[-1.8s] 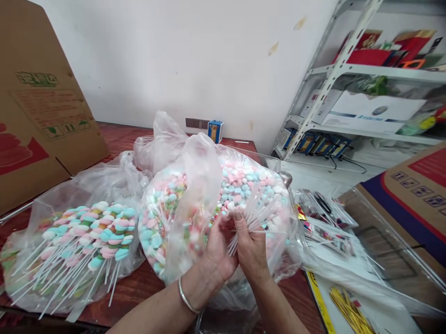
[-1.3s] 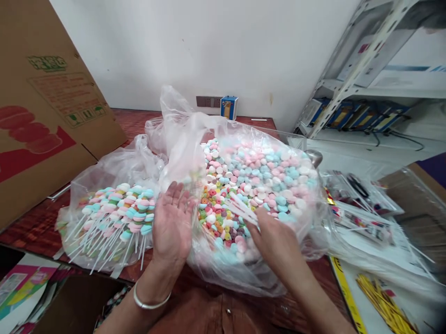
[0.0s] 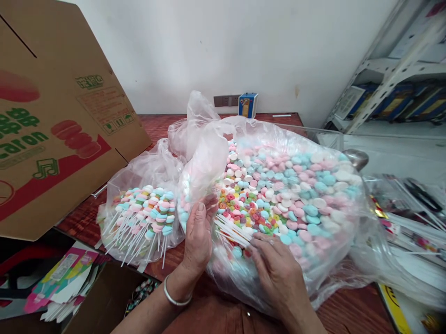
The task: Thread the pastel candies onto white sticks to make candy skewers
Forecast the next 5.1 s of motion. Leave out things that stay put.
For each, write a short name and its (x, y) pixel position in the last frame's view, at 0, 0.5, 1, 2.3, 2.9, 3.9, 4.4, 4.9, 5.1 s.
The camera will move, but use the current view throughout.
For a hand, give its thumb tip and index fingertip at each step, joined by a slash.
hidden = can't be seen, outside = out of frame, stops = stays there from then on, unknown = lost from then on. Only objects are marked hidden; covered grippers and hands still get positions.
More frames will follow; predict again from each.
bundle of white sticks: (237, 234) (247, 240) (248, 248) stops
single white stick: hidden (237, 217) (236, 216) (271, 199) (279, 206) (264, 220) (263, 222) (258, 227) (257, 231)
white marshmallow candy: hidden hidden hidden (249, 193) (262, 212) (249, 198) (250, 200) (250, 206) (253, 217)
large clear plastic candy bag: (265, 204) (264, 193) stops
left hand: (201, 202)/(212, 196) (237, 217)/(236, 213) (230, 216)/(231, 214) (258, 193)/(253, 192) (261, 197)/(260, 196) (257, 204)/(254, 192) (255, 207)/(256, 194) (251, 213)/(256, 199) (251, 222)/(260, 212)
right hand: (254, 247)/(250, 244) (260, 244)/(256, 237) (278, 255)/(275, 244) (273, 206)/(269, 207) (268, 207)/(264, 215) (270, 242)/(269, 258) (269, 238)/(267, 260) (260, 236)/(253, 248) (259, 235)/(251, 245)

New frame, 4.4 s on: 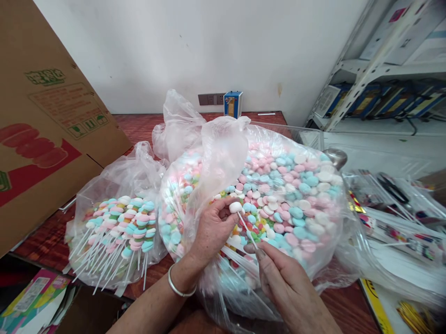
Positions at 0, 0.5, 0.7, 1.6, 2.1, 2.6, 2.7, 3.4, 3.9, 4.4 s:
single white stick: (248, 232) (244, 237) (243, 240) (245, 224) (243, 223) (239, 226) (238, 227) (237, 228) (238, 230) (249, 226)
white marshmallow candy: (236, 207) (236, 214) (239, 226) (236, 219) (234, 218) (229, 221) (227, 222) (228, 220) (229, 223) (241, 219)
left hand: (241, 214)/(241, 200) (236, 221)/(241, 205) (236, 231)/(245, 219) (208, 216)/(213, 208) (208, 219)/(210, 210) (210, 217)/(212, 212) (209, 216)/(211, 206) (211, 218)/(219, 201) (218, 220)/(227, 214) (212, 220)/(223, 214)
right hand: (255, 251)/(253, 274) (246, 248)/(239, 261) (245, 245)/(237, 257) (260, 239)/(255, 237) (258, 234)/(251, 233) (250, 234)/(246, 232) (248, 233)/(243, 230) (247, 235)/(243, 233) (245, 235)/(244, 246) (253, 232)/(251, 233)

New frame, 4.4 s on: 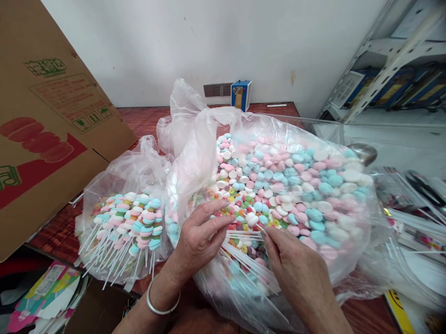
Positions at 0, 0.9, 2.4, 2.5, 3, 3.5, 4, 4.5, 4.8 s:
single white stick: (261, 227) (247, 199) (270, 231) (285, 217) (311, 217) (338, 227) (322, 242) (296, 253) (294, 257)
white marshmallow candy: (252, 219) (241, 195) (265, 225) (281, 210) (302, 208) (339, 214) (324, 224) (290, 244) (289, 247)
orange gummy ring: hidden hidden (260, 219) (275, 203) (295, 201) (346, 204) (327, 216) (285, 231) (284, 235)
pale pink marshmallow candy: hidden hidden hidden hidden hidden (297, 200) (302, 218) (267, 200) (266, 201)
left hand: (223, 222)/(234, 216) (210, 211)/(213, 198) (264, 222)/(257, 213) (255, 213)/(248, 202) (269, 215)/(277, 212) (300, 202)/(303, 201) (321, 225)/(308, 210) (276, 203)/(268, 194) (274, 206)/(267, 193)
right hand: (266, 235)/(263, 235) (260, 208)/(254, 213) (271, 231)/(267, 240) (285, 221)/(282, 227) (304, 216)/(302, 219) (319, 219)/(312, 208) (300, 225)/(301, 216) (293, 257)/(290, 276) (289, 257)/(286, 280)

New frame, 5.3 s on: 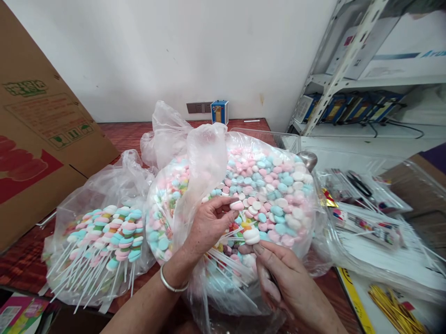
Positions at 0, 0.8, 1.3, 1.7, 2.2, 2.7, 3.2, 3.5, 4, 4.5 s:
single white stick: (255, 247) (245, 227) (238, 243) (235, 234) (233, 225) (222, 217) (213, 218) (204, 217) (220, 229) (225, 239)
white marshmallow candy: (252, 237) (241, 220) (234, 234) (230, 227) (228, 222) (217, 214) (208, 215) (201, 213) (215, 224) (220, 234)
orange gummy ring: (248, 228) (238, 213) (232, 228) (226, 222) (223, 218) (212, 211) (204, 211) (198, 210) (210, 219) (216, 228)
pale pink marshmallow candy: (236, 205) (234, 205) (229, 221) (221, 218) (219, 215) (208, 209) (201, 209) (196, 206) (205, 214) (210, 222)
yellow-green gummy ring: hidden hidden hidden hidden hidden hidden hidden (184, 210) (192, 202) (205, 216)
left hand: (240, 210)/(239, 200) (227, 205)/(227, 200) (230, 210)/(239, 219) (211, 206)/(221, 200) (177, 207)/(175, 195) (188, 206)/(195, 199) (190, 209)/(191, 208) (188, 208)/(189, 206) (191, 199)/(193, 195) (198, 204)/(202, 197)
right hand: (253, 242)/(240, 255) (241, 225)/(238, 239) (243, 247)/(234, 252) (238, 235)/(233, 244) (241, 232)/(238, 235) (231, 223)/(228, 228) (220, 223)/(215, 229) (213, 224)/(206, 229) (222, 232)/(220, 237) (226, 246)/(220, 240)

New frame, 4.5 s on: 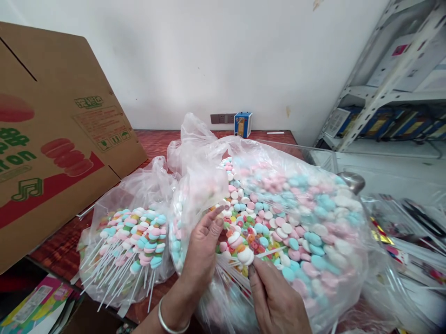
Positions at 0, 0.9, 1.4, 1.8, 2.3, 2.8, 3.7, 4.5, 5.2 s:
single white stick: (251, 263) (297, 246) (302, 242) (342, 263) (327, 290) (315, 284) (301, 315) (278, 291) (221, 305)
white marshmallow candy: (245, 256) (295, 237) (297, 232) (343, 251) (321, 272) (309, 266) (294, 302) (273, 278) (218, 298)
orange gummy ring: (240, 248) (292, 229) (294, 224) (342, 240) (318, 259) (307, 253) (287, 288) (269, 266) (206, 254)
pale pink marshmallow candy: (235, 240) (289, 222) (292, 217) (343, 232) (316, 247) (305, 242) (281, 274) (266, 255) (212, 272)
yellow-green gummy ring: (229, 233) (286, 215) (289, 211) (343, 223) (314, 237) (303, 233) (275, 262) (263, 245) (203, 236)
blue marshmallow candy: hidden hidden hidden (282, 228) (296, 272) (287, 269) (263, 234) (260, 235) (208, 247)
left hand: (225, 220)/(228, 212) (274, 236)/(281, 233) (281, 229)/(286, 229) (284, 236)/(288, 236) (309, 290)/(303, 263) (300, 282)/(294, 262) (268, 244)/(261, 228) (260, 243)/(257, 231) (209, 239)/(212, 244)
right hand: (253, 272)/(245, 263) (293, 250)/(291, 254) (299, 245)/(294, 245) (325, 253)/(312, 245) (302, 277)/(296, 260) (291, 270)/(286, 256) (295, 311)/(268, 319) (268, 286)/(248, 282) (232, 303)/(228, 294)

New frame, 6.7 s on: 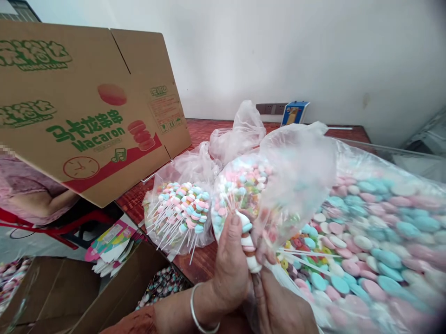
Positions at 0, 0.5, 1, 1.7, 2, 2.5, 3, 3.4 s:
blue marshmallow candy: (243, 223) (192, 189) hidden hidden hidden hidden hidden hidden
large clear plastic candy bag: (324, 232) (324, 232) (321, 227) (318, 215) (325, 222) (303, 221) (339, 242) (331, 244)
left hand: (235, 209)/(248, 218) (199, 190)/(197, 188) (263, 275)/(281, 256) (289, 253)/(313, 251) (280, 269)/(310, 260) (263, 254)/(282, 256) outside outside
right hand: (255, 285)/(246, 258) (328, 321)/(323, 299) outside/(317, 324) (358, 285)/(343, 250) (367, 328)/(356, 287) outside outside outside

